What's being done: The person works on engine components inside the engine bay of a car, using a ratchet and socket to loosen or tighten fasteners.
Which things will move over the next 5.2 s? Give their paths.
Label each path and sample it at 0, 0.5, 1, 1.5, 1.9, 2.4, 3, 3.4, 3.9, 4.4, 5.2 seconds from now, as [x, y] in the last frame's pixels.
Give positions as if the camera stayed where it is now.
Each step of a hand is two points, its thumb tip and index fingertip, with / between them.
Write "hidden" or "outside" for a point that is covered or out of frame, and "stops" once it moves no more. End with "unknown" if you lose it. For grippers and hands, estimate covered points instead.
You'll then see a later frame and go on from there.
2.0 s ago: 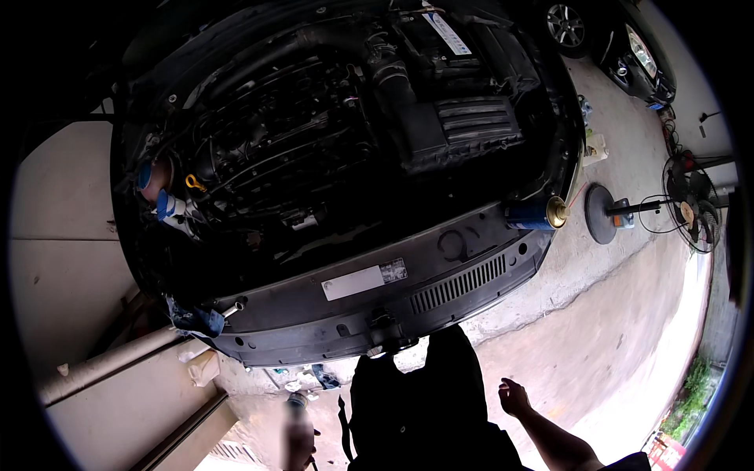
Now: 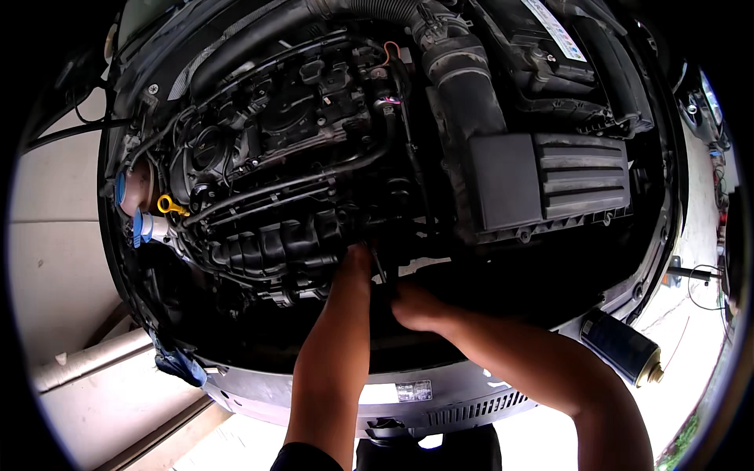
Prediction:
black-handled socket driver with long steel extension: [384, 279] [374, 283] [364, 279] [332, 279] [341, 277] [333, 279] [339, 273] [340, 277] [342, 277] [354, 282] [358, 302]
left hand: [354, 209]/[364, 199] [343, 214]/[353, 200] [337, 225]/[347, 211] [317, 231]/[334, 226] [335, 304]/[351, 310] [339, 317]/[339, 314] [341, 311]/[343, 313] [350, 323]/[335, 320] [354, 323]/[338, 315] [371, 315]/[343, 298] [379, 312]/[333, 297]
right hand: [386, 298]/[385, 299] [376, 302]/[377, 294] [364, 299]/[364, 297] [342, 307]/[341, 306] [342, 301]/[341, 300] [323, 294]/[320, 286] [325, 287]/[334, 285] [322, 293]/[331, 286] [337, 297]/[342, 282] [348, 282]/[344, 278] [352, 270]/[351, 283]

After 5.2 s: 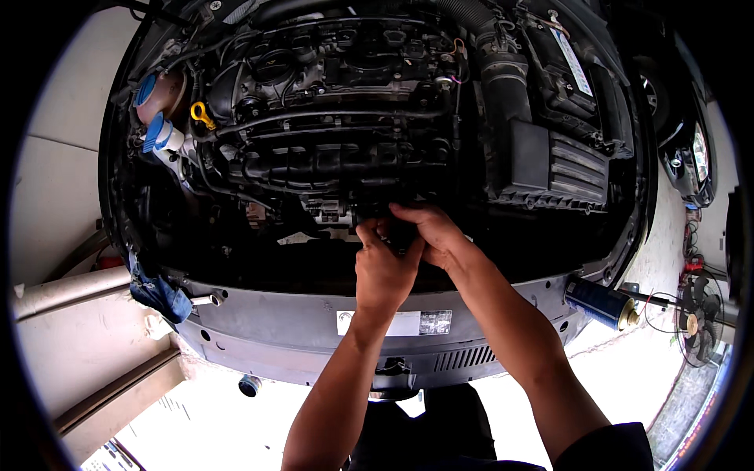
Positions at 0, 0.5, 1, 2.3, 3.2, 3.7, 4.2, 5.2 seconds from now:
black-handled socket driver with long steel extension: [398, 231] [410, 224] [416, 220] hidden hidden [383, 235] [375, 240] [361, 249]
left hand: [422, 238]/[378, 220] [426, 238]/[395, 218] [427, 228]/[392, 210] [432, 236]/[410, 222] [437, 248]/[416, 231] [379, 243]/[366, 223] [342, 234]/[327, 239] [344, 237]/[338, 242]
right hand: [397, 201]/[388, 216] [411, 200]/[400, 208] [413, 198]/[400, 209] [432, 238]/[430, 233] [423, 222]/[424, 212] [394, 222]/[382, 222] [385, 226]/[375, 218] [405, 236]/[379, 225]

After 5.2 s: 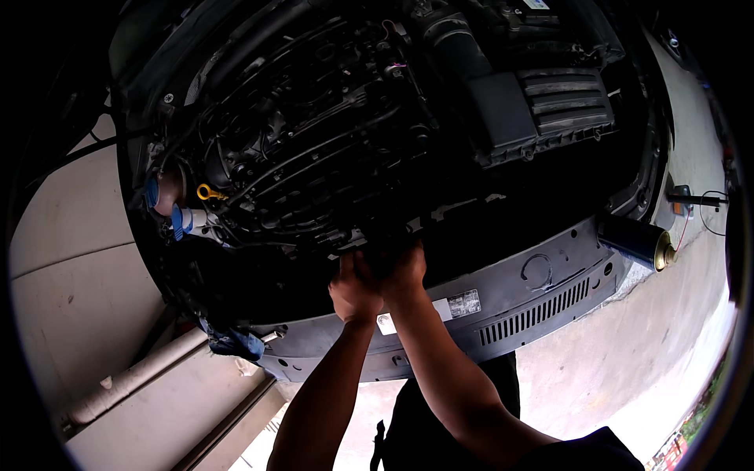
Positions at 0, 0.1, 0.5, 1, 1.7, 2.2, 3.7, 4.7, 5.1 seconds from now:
black-handled socket driver with long steel extension: [379, 259] [384, 256] [392, 252] [401, 253] [392, 258] [388, 260] [390, 257] [395, 255] [396, 250]
left hand: [361, 254]/[359, 260] [365, 254]/[365, 260] [376, 254]/[374, 259] [379, 255]/[378, 259] [376, 258]/[374, 262] [391, 257]/[373, 253] [376, 259]/[376, 257] stops
right hand: [416, 233]/[388, 232] [423, 234]/[394, 228] [421, 233]/[399, 225] [422, 232]/[401, 221] [419, 235]/[395, 224] [422, 233]/[398, 228] [413, 235]/[393, 227] [418, 230]/[396, 226] [420, 221]/[393, 219]

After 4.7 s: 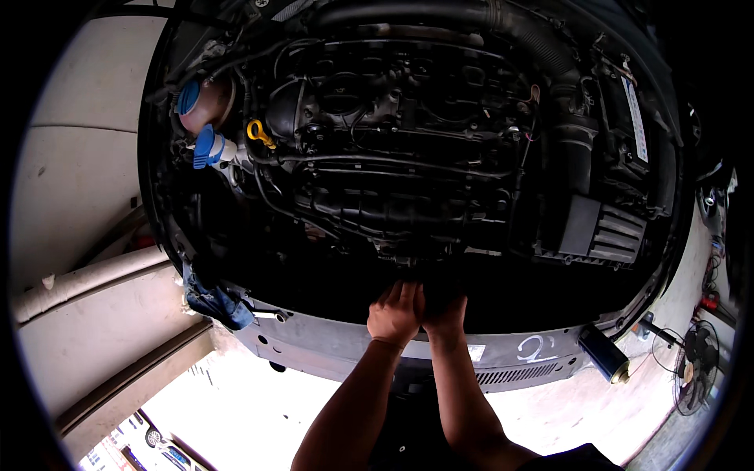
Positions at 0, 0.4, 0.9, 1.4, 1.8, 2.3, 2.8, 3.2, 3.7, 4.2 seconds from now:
black-handled socket driver with long steel extension: [429, 286] [432, 282] [442, 276] [442, 274] [441, 274] [448, 274] [440, 277] [439, 274] [437, 275] hidden
left hand: [417, 286]/[414, 284] [417, 284]/[414, 283] [416, 283]/[414, 283] [413, 282]/[412, 281] [411, 284]/[409, 282] [415, 282]/[413, 280] [414, 282]/[411, 284] [412, 283]/[411, 283] [411, 285]/[409, 284] [437, 279]/[427, 270]
right hand: [454, 270]/[439, 259] [458, 262]/[437, 250] [460, 249]/[449, 261] [458, 245]/[437, 260] [452, 244]/[442, 258] [463, 248]/[445, 260] [460, 247]/[439, 260] [454, 243]/[438, 261] [457, 241]/[433, 251] [468, 221]/[449, 224]

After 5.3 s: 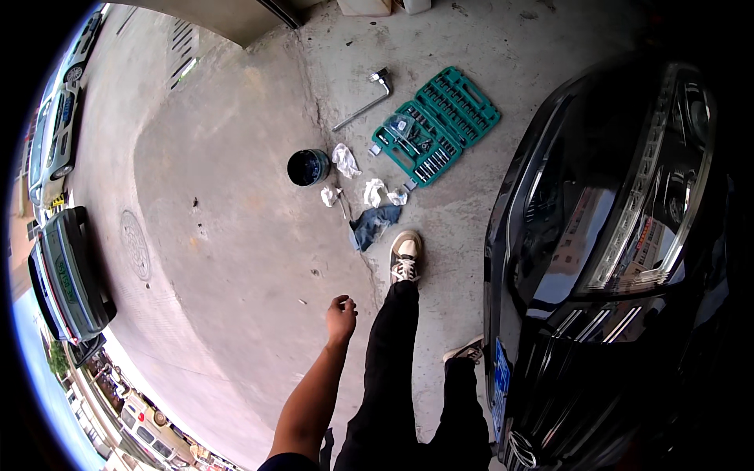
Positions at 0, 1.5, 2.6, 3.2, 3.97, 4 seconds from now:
black-handled socket driver with long steel extension: hidden hidden [629, 384] [632, 401] [636, 422] [637, 422]
chrome ratchet wrench with dark grip: hidden [403, 365] outside [630, 416] [632, 429] [630, 432]
left hand: [350, 299]/[347, 297] [396, 380]/[396, 369] [599, 464]/[611, 452] [632, 411]/[627, 413] [644, 417]/[630, 427] [645, 417]/[630, 426]
right hand: [676, 351]/[676, 345] [631, 410]/[634, 403] [638, 380]/[636, 377] [639, 404]/[630, 395] [634, 428]/[632, 422] [635, 430]/[633, 421]

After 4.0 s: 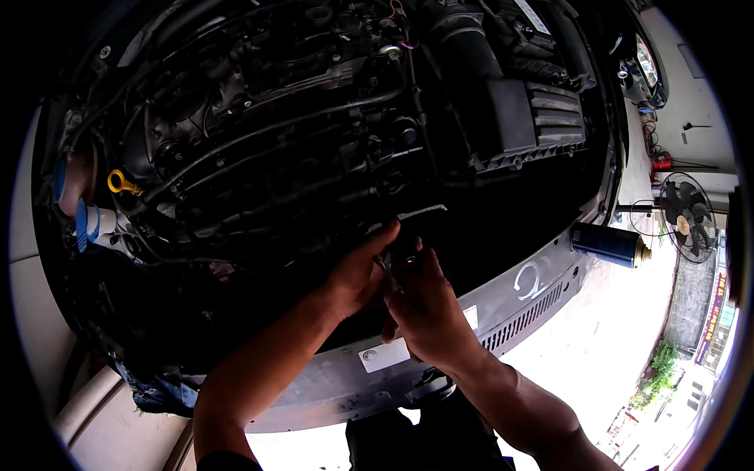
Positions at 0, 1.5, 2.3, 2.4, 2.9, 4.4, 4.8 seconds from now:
black-handled socket driver with long steel extension: [401, 245] [411, 253] [413, 252] [415, 253] [421, 246] [431, 242] [438, 246]
chrome ratchet wrench with dark grip: [398, 294] [469, 235] [463, 256] [463, 263] [456, 257] [472, 256] [484, 268]
left hand: [391, 221]/[417, 245] [401, 218]/[425, 239] [404, 219]/[426, 234] [398, 221]/[420, 236] [407, 222]/[422, 223] [424, 227]/[428, 226] [427, 226]/[437, 216]
right hand: [385, 297]/[401, 250] [441, 262]/[450, 254] [427, 282]/[451, 263] [418, 279]/[440, 268] [419, 266]/[416, 242] [434, 265]/[425, 206] [452, 274]/[436, 223]

